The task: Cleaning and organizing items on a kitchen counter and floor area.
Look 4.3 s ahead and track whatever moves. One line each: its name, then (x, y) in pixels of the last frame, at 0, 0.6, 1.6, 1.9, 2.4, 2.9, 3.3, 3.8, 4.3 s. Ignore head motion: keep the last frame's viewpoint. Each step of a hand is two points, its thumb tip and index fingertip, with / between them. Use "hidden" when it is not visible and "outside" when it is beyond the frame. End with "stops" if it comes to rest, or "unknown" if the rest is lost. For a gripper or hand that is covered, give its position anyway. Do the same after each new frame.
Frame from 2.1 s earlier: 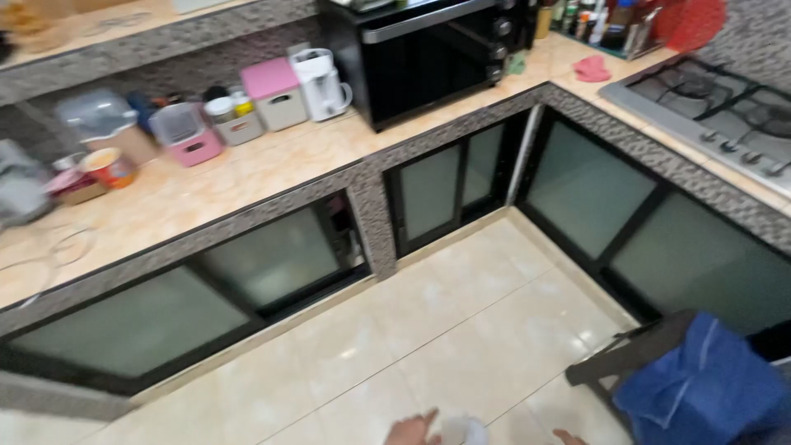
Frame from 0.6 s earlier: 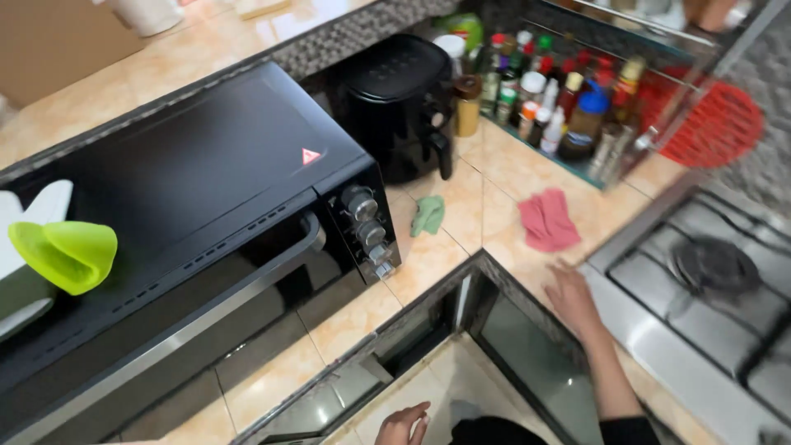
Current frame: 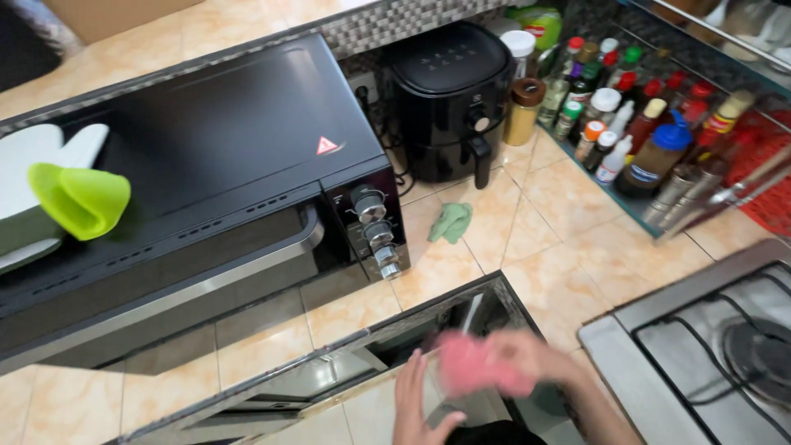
pink cloth: (476, 367) (399, 424) (440, 433) outside outside outside (359, 434) (381, 433) (391, 438)
green and grey cloth: (451, 222) (448, 225) (464, 371) (430, 409) (408, 433) (574, 412) (567, 309) (551, 310) (552, 318)
left hand: (454, 408)/(423, 362) (394, 425)/(386, 423) (435, 391)/(420, 365) (394, 403)/(403, 398) (369, 398)/(377, 392) (337, 398)/(346, 389) (357, 378)/(364, 367) (370, 370)/(372, 359) (374, 378)/(375, 368)
right hand: (506, 345)/(493, 340) (465, 222)/(445, 199) (466, 356)/(465, 341) (432, 416)/(437, 391) outside/(410, 429) (557, 425)/(566, 407) (533, 314)/(548, 314) (555, 295)/(562, 271) (559, 294)/(563, 280)

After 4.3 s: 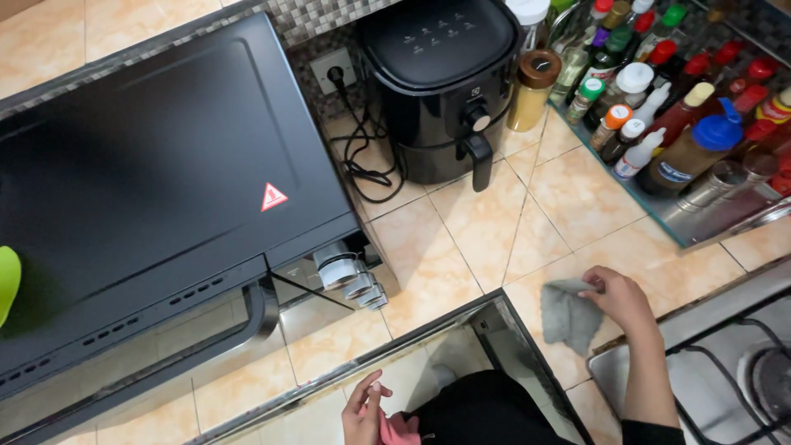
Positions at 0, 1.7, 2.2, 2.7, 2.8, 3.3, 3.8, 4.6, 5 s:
pink cloth: (398, 430) outside (231, 113) (241, 114) (241, 114) (241, 114) (241, 114) hidden hidden
green and grey cloth: (571, 313) (480, 237) (446, 233) (428, 260) (412, 277) (365, 300) (192, 386) (301, 329) (177, 382)
left hand: (378, 386)/(379, 372) outside (65, 145)/(43, 119) outside outside outside outside outside outside
right hand: (583, 293)/(589, 278) (465, 257)/(459, 232) (436, 252)/(436, 222) (412, 271)/(415, 243) (392, 293)/(398, 266) (369, 317)/(367, 298) (196, 405)/(186, 383) (289, 343)/(295, 342) (158, 414)/(158, 381)

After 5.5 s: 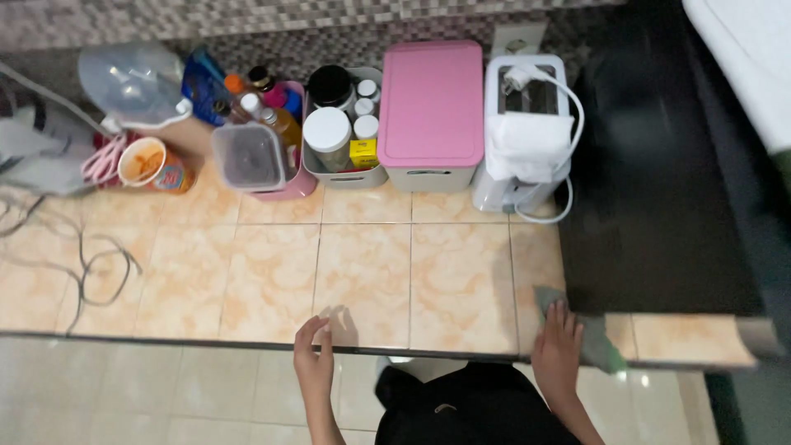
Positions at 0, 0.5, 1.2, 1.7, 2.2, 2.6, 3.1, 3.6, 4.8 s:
green and grey cloth: (578, 329) (359, 357) (583, 354) (603, 335) (493, 314) (564, 351) (566, 353) (513, 305) (534, 257)
left hand: (326, 328)/(325, 322) (292, 308)/(288, 293) (300, 304)/(281, 287) (298, 301)/(278, 285) stops
right hand: (536, 332)/(549, 309) (380, 334)/(364, 329) (613, 387)/(613, 351) (585, 365)/(606, 364) (515, 328)/(533, 316) (583, 363)/(578, 351) (595, 356)/(592, 350) (483, 318)/(497, 297) (521, 223)/(545, 208)

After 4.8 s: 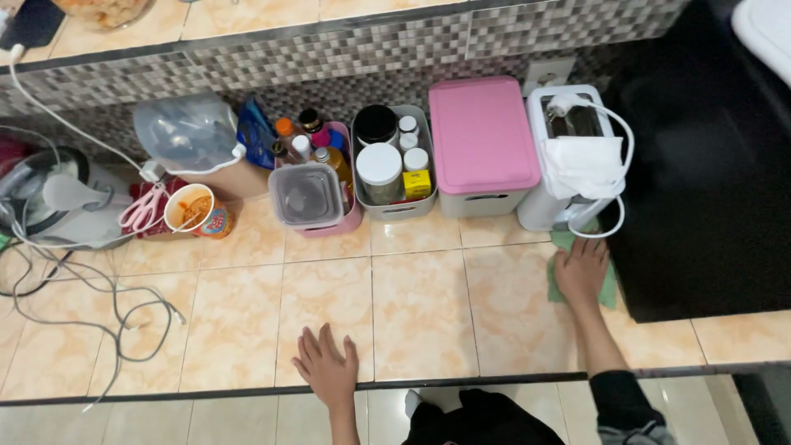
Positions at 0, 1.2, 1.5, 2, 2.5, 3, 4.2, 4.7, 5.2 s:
green and grey cloth: (581, 274) (421, 345) (599, 322) (600, 317) (612, 329) (617, 332) (564, 237) stops
white toaster: (571, 157) (571, 157) (571, 157) (585, 159) (583, 158) (593, 179) (447, 323) (392, 312) (228, 326)
left hand: (346, 336)/(323, 323) (334, 344)/(314, 328) (435, 296)/(434, 293) (578, 216)/(548, 196) (573, 215)/(544, 198) (567, 236)/(543, 218) (422, 386)/(388, 367) (372, 381)/(347, 363) (234, 388)/(214, 378)
right hand: (563, 242)/(587, 226) (411, 362)/(393, 335) (570, 320)/(577, 294) (577, 314)/(586, 291) (591, 318)/(601, 298) (601, 323)/(610, 304) (539, 235)/(550, 211) (541, 226)/(549, 203) (544, 227)/(556, 209)

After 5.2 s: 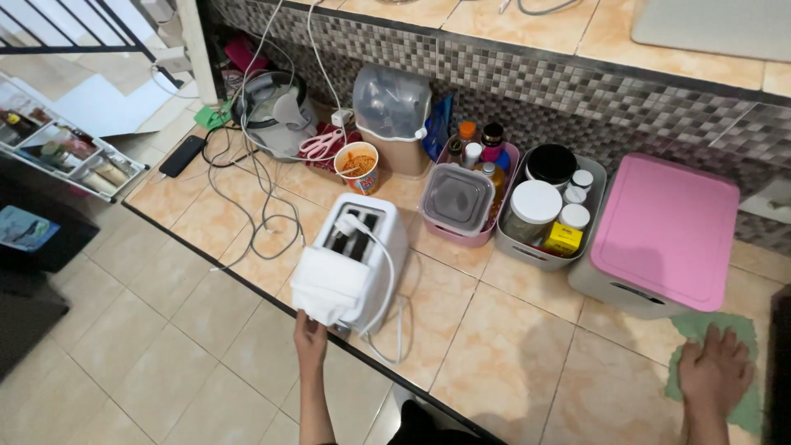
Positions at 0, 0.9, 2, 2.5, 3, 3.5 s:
white toaster: (350, 263) (337, 229) stops
grey storage box with pink lid: (661, 237) (661, 237) (656, 336) (498, 394) (400, 298) (386, 276)
left hand: (326, 315)/(316, 298) (455, 301)/(444, 291) (594, 372)/(581, 367) (432, 436)/(442, 423) (359, 344)/(359, 342) (347, 323)/(350, 324)
right hand: (692, 342)/(717, 331) (698, 342)/(721, 326) (689, 336)/(720, 316) (696, 337)/(717, 328) (694, 339)/(716, 330) (703, 344)/(730, 329)

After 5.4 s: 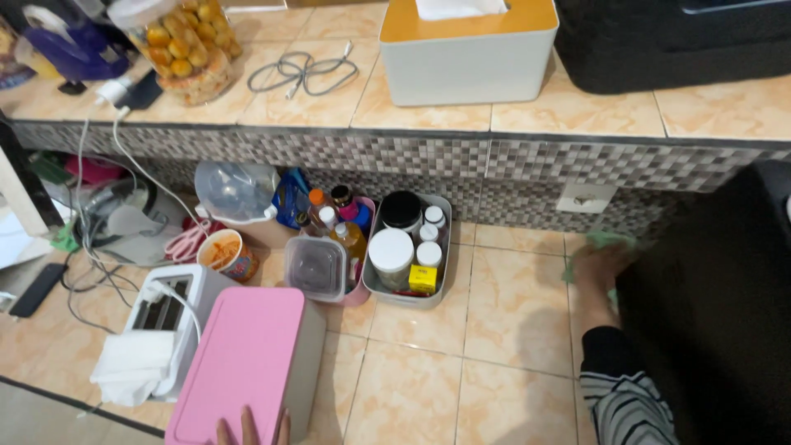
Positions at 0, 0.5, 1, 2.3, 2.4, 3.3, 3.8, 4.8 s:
green and grey cloth: (599, 262) (533, 265) (469, 373) outside outside (579, 393) (569, 382) (588, 424)
grey storage box with pink lid: (247, 365) (247, 365) (247, 365) (247, 365) (247, 365) (283, 407) (378, 419) (510, 268)
right hand: (586, 245)/(617, 240) (528, 260)/(536, 250) (451, 387)/(445, 355) outside/(507, 444) outside/(553, 430) (543, 384)/(558, 355) (540, 376)/(554, 347) (563, 417)/(577, 388)

